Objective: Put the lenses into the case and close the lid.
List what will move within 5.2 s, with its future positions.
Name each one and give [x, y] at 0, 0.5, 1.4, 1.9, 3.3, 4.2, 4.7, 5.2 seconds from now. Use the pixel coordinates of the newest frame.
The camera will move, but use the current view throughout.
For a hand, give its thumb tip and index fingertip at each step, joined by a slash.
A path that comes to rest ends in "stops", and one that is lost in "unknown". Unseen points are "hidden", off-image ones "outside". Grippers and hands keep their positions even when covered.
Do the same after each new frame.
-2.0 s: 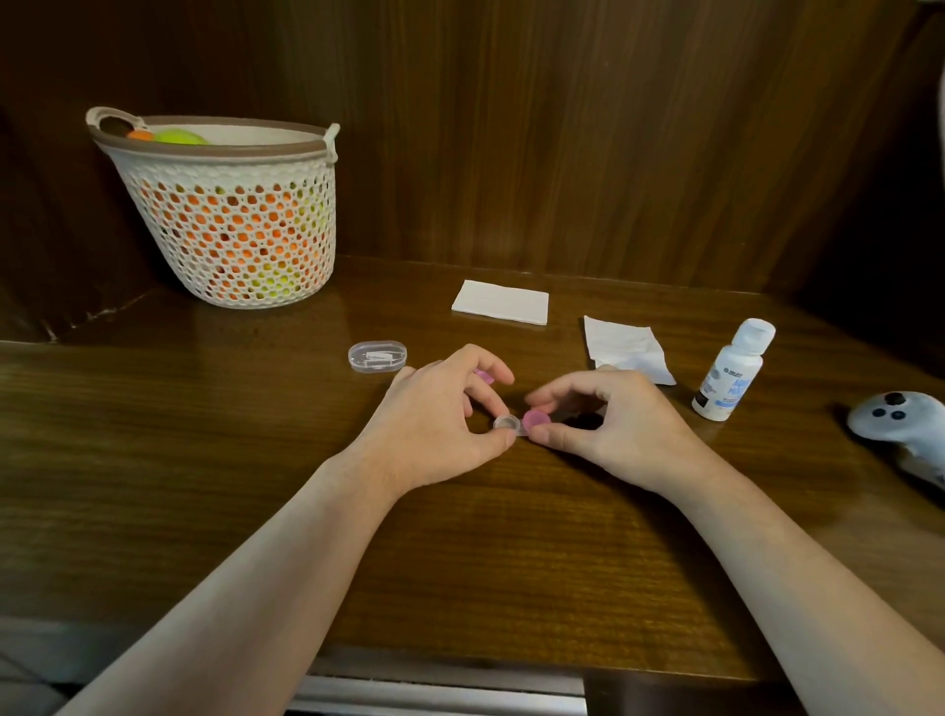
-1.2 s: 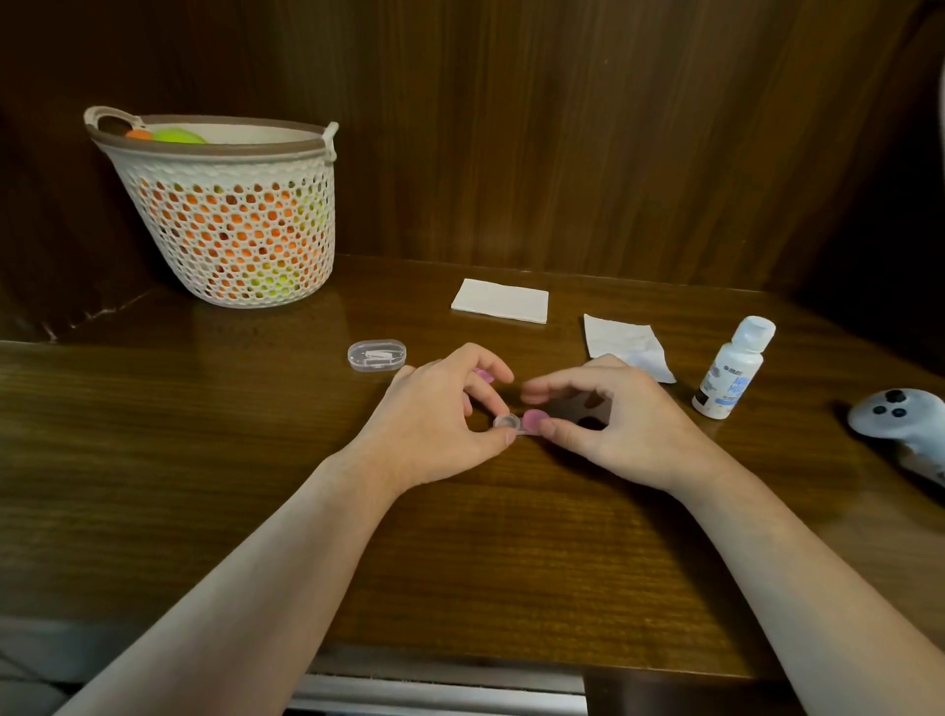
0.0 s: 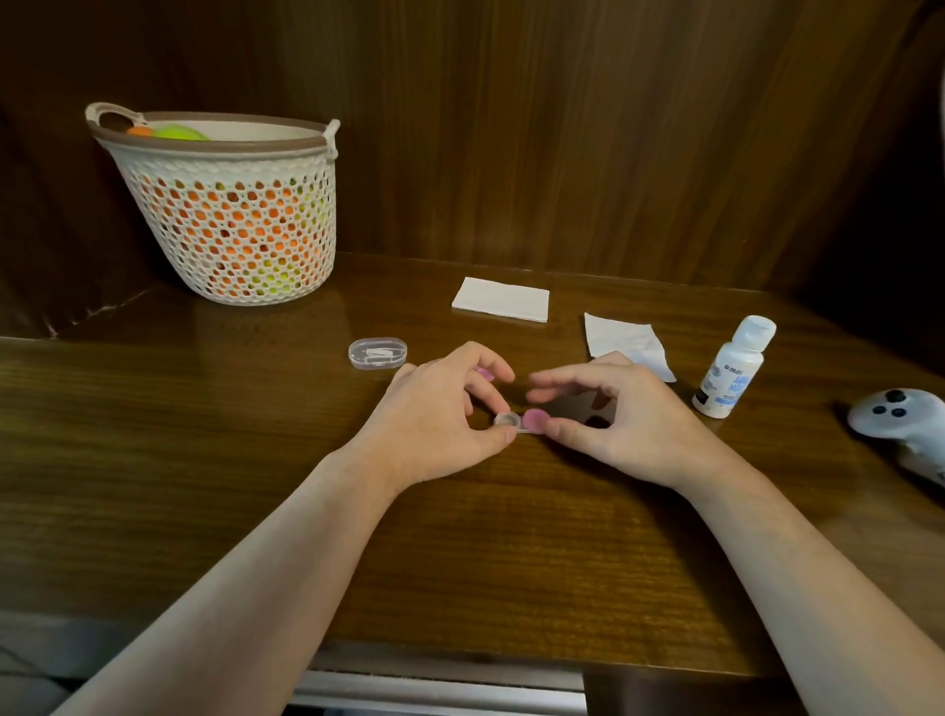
right hand: [535, 419]/[528, 378] [538, 420]/[535, 387] [533, 420]/[527, 379] [525, 427]/[527, 399] [526, 433]/[522, 389] [522, 430]/[529, 409] [532, 430]/[526, 396] [524, 432]/[524, 405]

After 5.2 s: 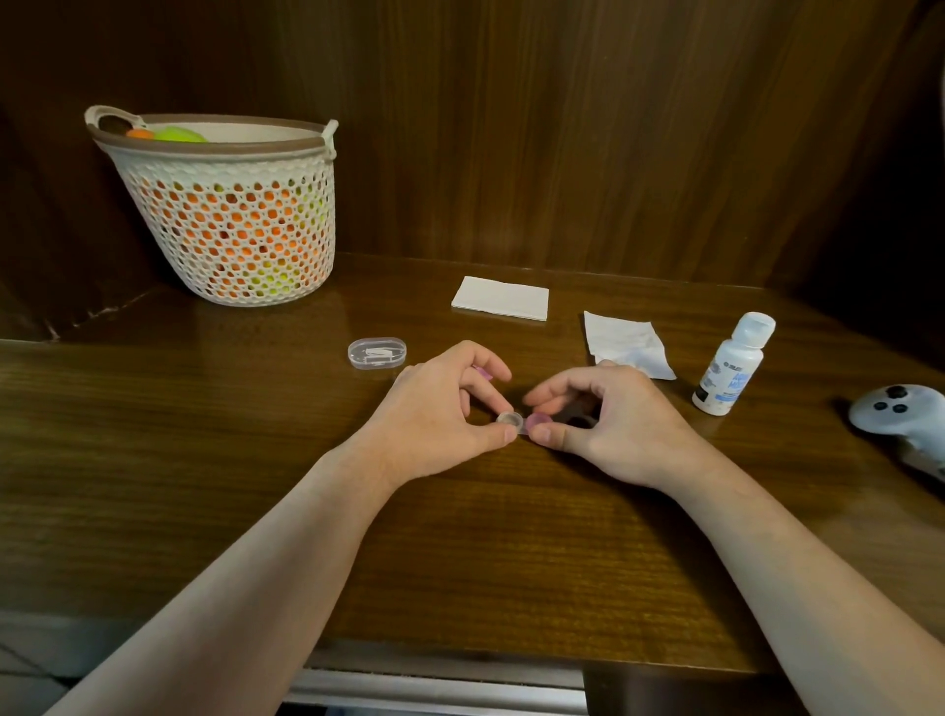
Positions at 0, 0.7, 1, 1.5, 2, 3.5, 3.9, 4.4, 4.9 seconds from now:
round pink lens case cap: [484, 373] [484, 373] [484, 373] [484, 373] hidden [494, 337] [515, 361] [502, 410] [508, 414]
left hand: [516, 429]/[510, 377] [517, 430]/[507, 377] [516, 431]/[507, 371] [520, 430]/[508, 362] [488, 364]/[477, 338] [481, 345]/[492, 317] [489, 358]/[503, 333] [463, 382]/[488, 345] [463, 385]/[488, 349]
right hand: [523, 431]/[523, 403] [524, 432]/[527, 405] [524, 430]/[527, 404] [525, 427]/[519, 390] [510, 362]/[501, 336] [502, 337]/[494, 321] [517, 377]/[510, 346] [493, 415]/[495, 389] [500, 422]/[497, 403]

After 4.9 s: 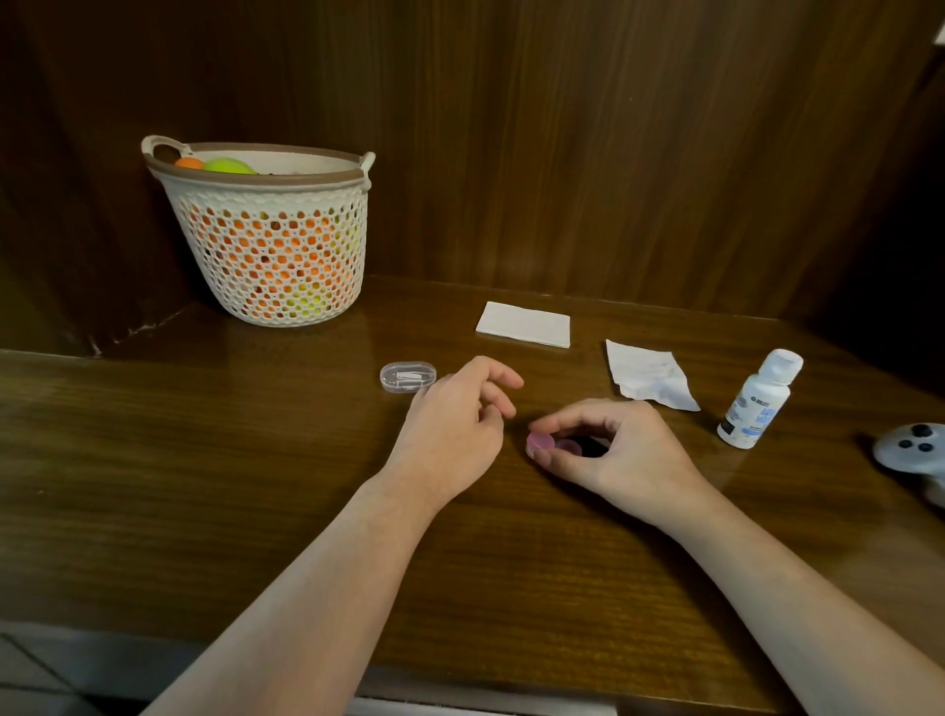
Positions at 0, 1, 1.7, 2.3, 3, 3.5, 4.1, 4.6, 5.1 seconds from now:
left hand: [495, 412]/[521, 378] [501, 411]/[525, 380] [499, 413]/[523, 382] [557, 445]/[556, 416] [554, 448]/[564, 420] [560, 453]/[558, 432] [552, 444]/[560, 432] [552, 448]/[557, 433] [536, 446]/[564, 428]
right hand: [534, 450]/[530, 432] [534, 454]/[534, 433] [532, 456]/[531, 424] [571, 465]/[568, 430] [567, 462]/[563, 445] stops

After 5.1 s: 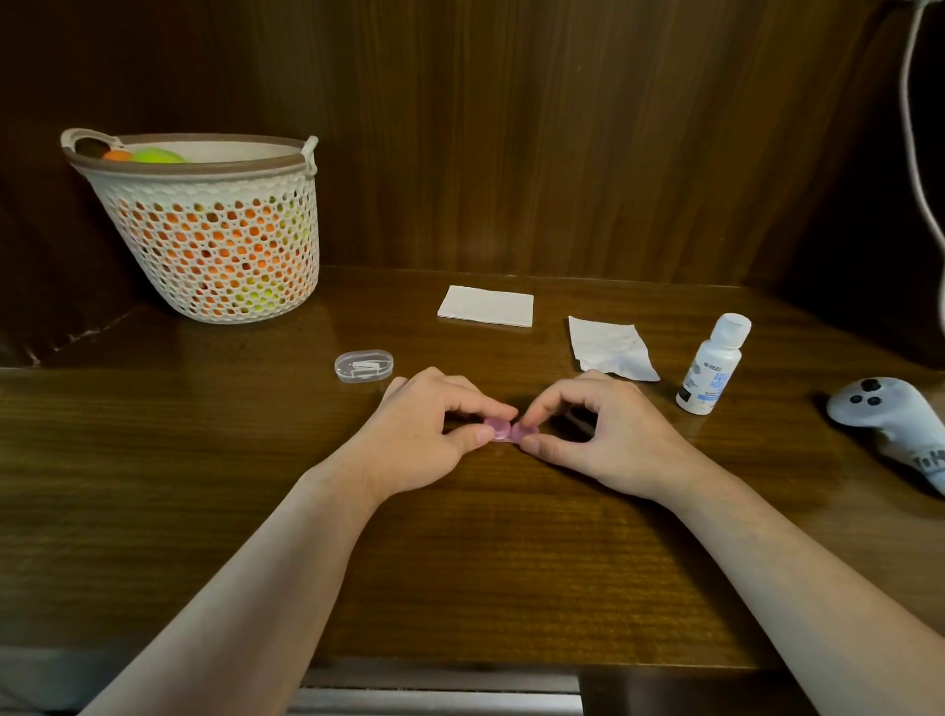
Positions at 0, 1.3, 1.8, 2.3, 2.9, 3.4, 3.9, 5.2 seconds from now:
left hand: [492, 427]/[519, 406] [511, 424]/[510, 409] [516, 423]/[506, 409] [516, 422]/[510, 390] [501, 425]/[516, 411] [500, 426]/[522, 413] [517, 425]/[508, 408] [501, 417]/[524, 404]

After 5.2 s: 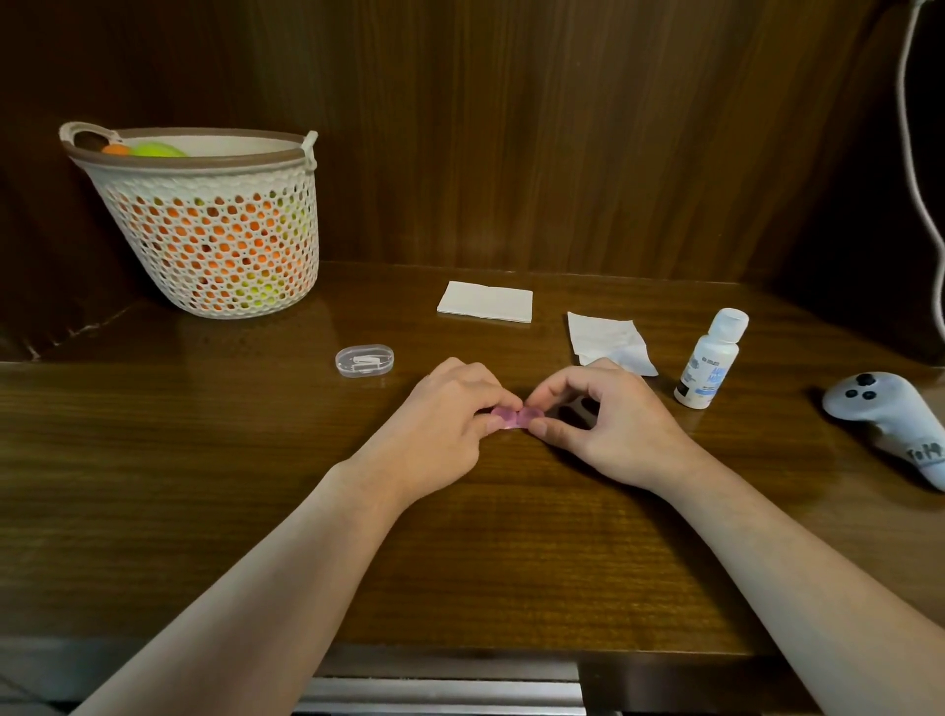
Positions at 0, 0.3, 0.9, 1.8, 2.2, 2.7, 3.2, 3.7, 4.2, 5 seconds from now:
clear oval hinged plastic box: [365, 360] [365, 360] [365, 360] [365, 360] [424, 351] [502, 337] [488, 334] [487, 338] [502, 332] [508, 341]
left hand: [502, 411]/[524, 398] [527, 413]/[511, 402] [506, 415]/[522, 410] [384, 356]/[365, 308] [428, 366]/[430, 318] [495, 354]/[499, 316] [486, 353]/[494, 320] [481, 348]/[494, 316] [493, 359]/[490, 304] [499, 376]/[498, 327]
right hand: [523, 422]/[527, 409] [524, 422]/[526, 408] [525, 426]/[526, 411] [513, 419]/[514, 387] [523, 399]/[519, 374] [515, 363]/[500, 332] [507, 354]/[490, 334] [493, 403]/[488, 326] [520, 341]/[504, 315] [530, 325]/[531, 322]

